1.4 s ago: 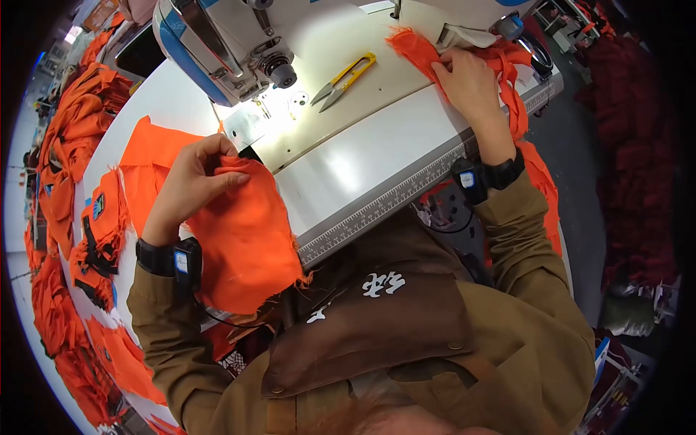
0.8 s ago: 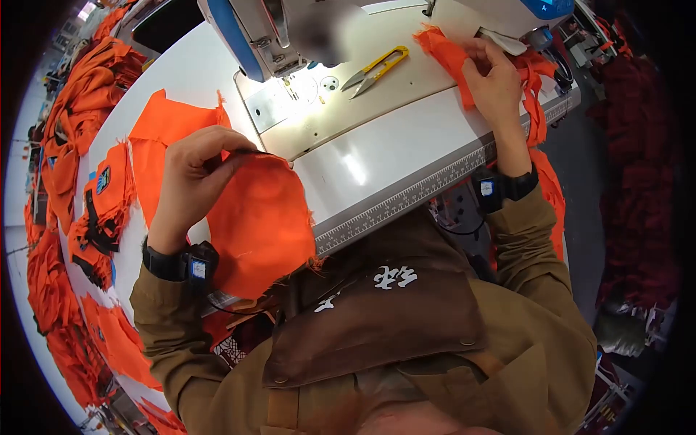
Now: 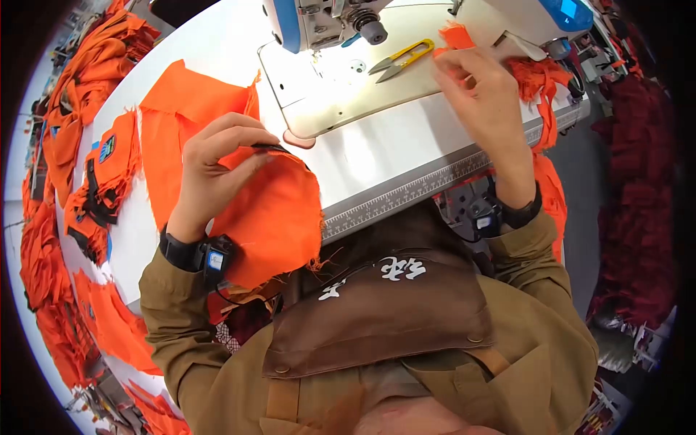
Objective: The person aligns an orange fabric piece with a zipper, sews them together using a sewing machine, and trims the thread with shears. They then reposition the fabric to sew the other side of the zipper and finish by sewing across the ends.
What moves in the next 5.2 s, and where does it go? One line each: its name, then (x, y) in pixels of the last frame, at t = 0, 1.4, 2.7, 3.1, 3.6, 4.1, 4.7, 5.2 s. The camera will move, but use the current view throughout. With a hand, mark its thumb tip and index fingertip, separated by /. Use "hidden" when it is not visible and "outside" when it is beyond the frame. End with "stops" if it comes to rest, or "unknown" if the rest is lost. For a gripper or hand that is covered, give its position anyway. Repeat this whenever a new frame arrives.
orange fabric panel with black zipper and patches: (259, 196) (243, 192) (302, 177) (302, 174) (309, 177) (318, 173) (327, 165) (328, 163)
narrow orange fabric strip: (459, 72) (302, 163) hidden hidden hidden hidden hidden hidden
left hand: (263, 158)/(272, 141) (234, 144)/(234, 129) (326, 108)/(325, 84) (288, 157)/(282, 158) (299, 152)/(309, 140) (318, 172)/(331, 130) (325, 176)/(338, 119) (324, 178)/(337, 119)
right hand: (439, 72)/(439, 61) (292, 151)/(281, 141) (350, 192)/(345, 144) (351, 192)/(346, 143) (354, 189)/(350, 143) (374, 178)/(366, 166) (365, 148)/(340, 109) (370, 151)/(336, 108)

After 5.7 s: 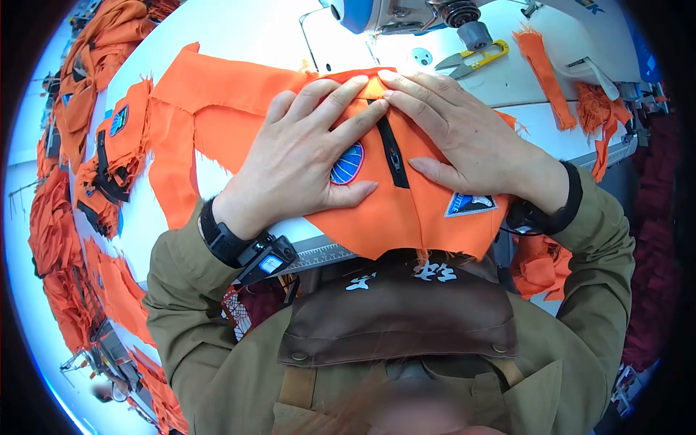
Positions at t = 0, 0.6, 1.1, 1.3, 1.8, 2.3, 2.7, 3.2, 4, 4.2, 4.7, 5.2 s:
orange fabric panel with black zipper and patches: (373, 158) (375, 122) (375, 121) (375, 120) (375, 120) (375, 118) (374, 119) (374, 110) (372, 111) (371, 109) (372, 106) (378, 109)
left hand: (369, 183)/(383, 99) (364, 140)/(383, 72) (366, 139)/(383, 74) (366, 138)/(386, 69) (365, 139)/(387, 70) (363, 135)/(386, 68) (362, 131)/(384, 66) (358, 125)/(382, 63) (352, 125)/(381, 70) (352, 124)/(379, 70) (368, 169)/(389, 110) (382, 158)/(396, 119)
right hand: (418, 154)/(385, 86) (414, 117)/(398, 57) (420, 120)/(394, 73) (423, 119)/(394, 72) (423, 118)/(394, 73) (423, 119)/(391, 74) (426, 119)/(394, 77) (419, 112)/(393, 71) (419, 115)/(395, 73) (419, 116)/(395, 74) (438, 143)/(421, 102) (466, 118)/(457, 107)

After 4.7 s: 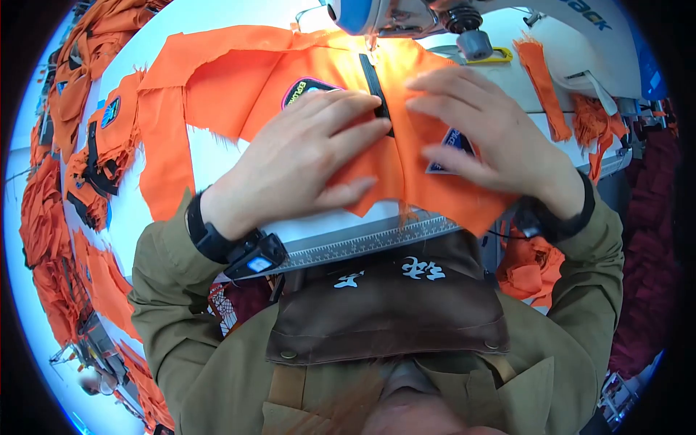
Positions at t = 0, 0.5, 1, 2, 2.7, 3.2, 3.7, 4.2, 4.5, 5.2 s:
left hand: (357, 173)/(382, 114) (371, 163)/(388, 123) (369, 186)/(389, 148) (371, 84)/(359, 82) (360, 70)/(344, 69) (365, 126)/(383, 100) (360, 127)/(391, 93) (362, 129)/(395, 98) (359, 122)/(393, 95) (349, 121)/(391, 97)
right hand: (430, 150)/(415, 107) (460, 126)/(451, 115) (439, 192)/(440, 171) (412, 154)/(394, 134) (415, 154)/(395, 135) (425, 137)/(411, 114) (418, 151)/(401, 129) (423, 149)/(402, 102) (422, 146)/(399, 100) (424, 138)/(399, 93)

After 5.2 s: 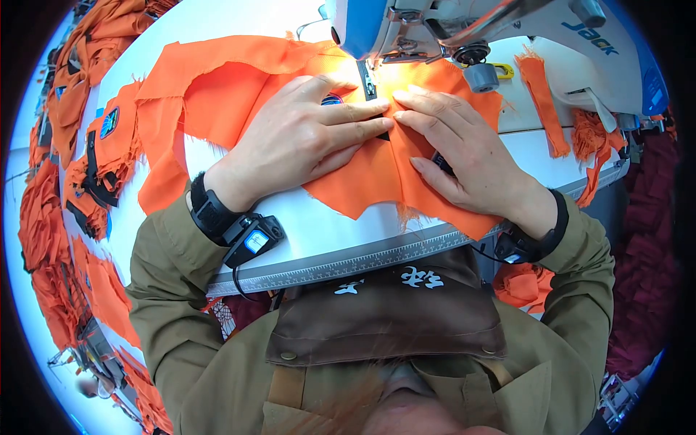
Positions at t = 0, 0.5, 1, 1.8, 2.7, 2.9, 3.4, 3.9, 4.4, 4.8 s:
orange fabric panel with black zipper and patches: (364, 117) (365, 110) (361, 98) (367, 108) (362, 106) (361, 103) (358, 89) (356, 87) (353, 82) (349, 72)
left hand: (349, 141)/(392, 118) (350, 139)/(391, 117) (352, 134)/(386, 109) (362, 143)/(377, 123) (359, 139)/(390, 110) (355, 138)/(392, 112) (351, 129)/(387, 103) (355, 142)/(393, 122) (351, 149)/(401, 121) (350, 144)/(397, 110)
right hand: (423, 158)/(401, 115) (424, 149)/(400, 104) (423, 140)/(400, 92) (431, 131)/(420, 117) (423, 133)/(400, 106) (424, 132)/(399, 101) (421, 123)/(399, 93) (416, 135)/(395, 97) (415, 123)/(391, 88) (412, 111)/(389, 76)

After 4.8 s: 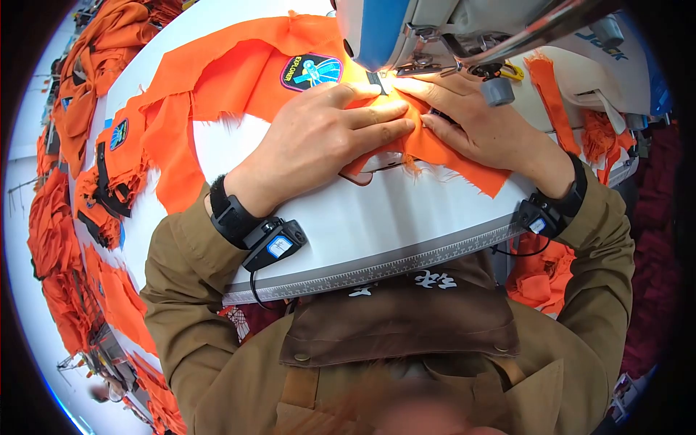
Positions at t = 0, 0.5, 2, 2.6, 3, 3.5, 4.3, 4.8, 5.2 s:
orange fabric panel with black zipper and patches: (361, 80) (361, 71) (358, 69) (343, 85) (361, 132) (368, 144) (378, 143) (376, 139) (375, 131)
left hand: (365, 153)/(411, 119) (363, 131)/(401, 111) (368, 130)/(405, 108) (346, 135)/(340, 80) (348, 249)/(386, 199) (375, 145)/(395, 97) (386, 154)/(399, 106) (384, 148)/(396, 101) (382, 140)/(396, 93)
right hand: (425, 119)/(401, 84) (420, 115)/(413, 89) (419, 114)/(400, 80) (450, 88)/(435, 55) (497, 65)/(488, 44) (448, 108)/(440, 91) (426, 134)/(413, 110) (426, 130)/(410, 105) (429, 126)/(409, 99)

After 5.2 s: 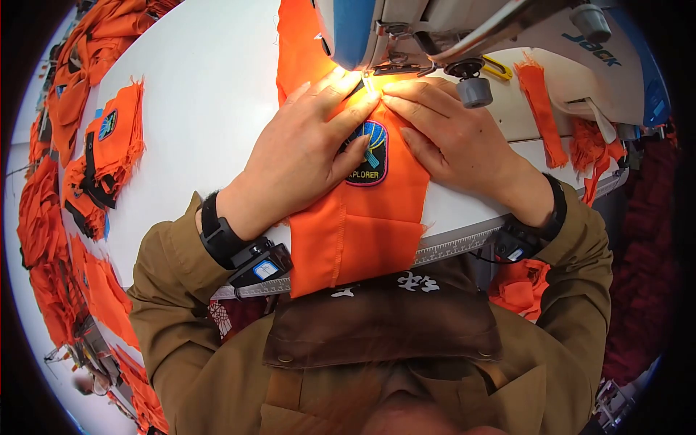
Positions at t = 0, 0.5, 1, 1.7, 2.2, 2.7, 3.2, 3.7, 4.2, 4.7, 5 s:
orange fabric panel with black zipper and patches: (355, 130) (354, 129) (352, 126) (389, 132) (391, 138) (390, 138) (399, 156) (402, 161) (398, 151) stops
left hand: (361, 140)/(377, 94) (360, 137)/(376, 96) (358, 137)/(377, 96) (360, 132)/(370, 108) (348, 137)/(384, 109) (350, 137)/(385, 111) (365, 195)/(378, 185) (369, 152)/(377, 127) (358, 145)/(378, 115) (354, 149)/(387, 120) (361, 148)/(385, 112)
right hand: (411, 128)/(391, 99) (409, 127)/(391, 98) (401, 150)/(391, 116) (438, 155)/(419, 109) (469, 153)/(436, 113) (469, 157)/(441, 110) (511, 227)/(512, 220) (474, 201)/(449, 156) (449, 146)/(426, 108) (418, 153)/(399, 115) (421, 149)/(399, 111)

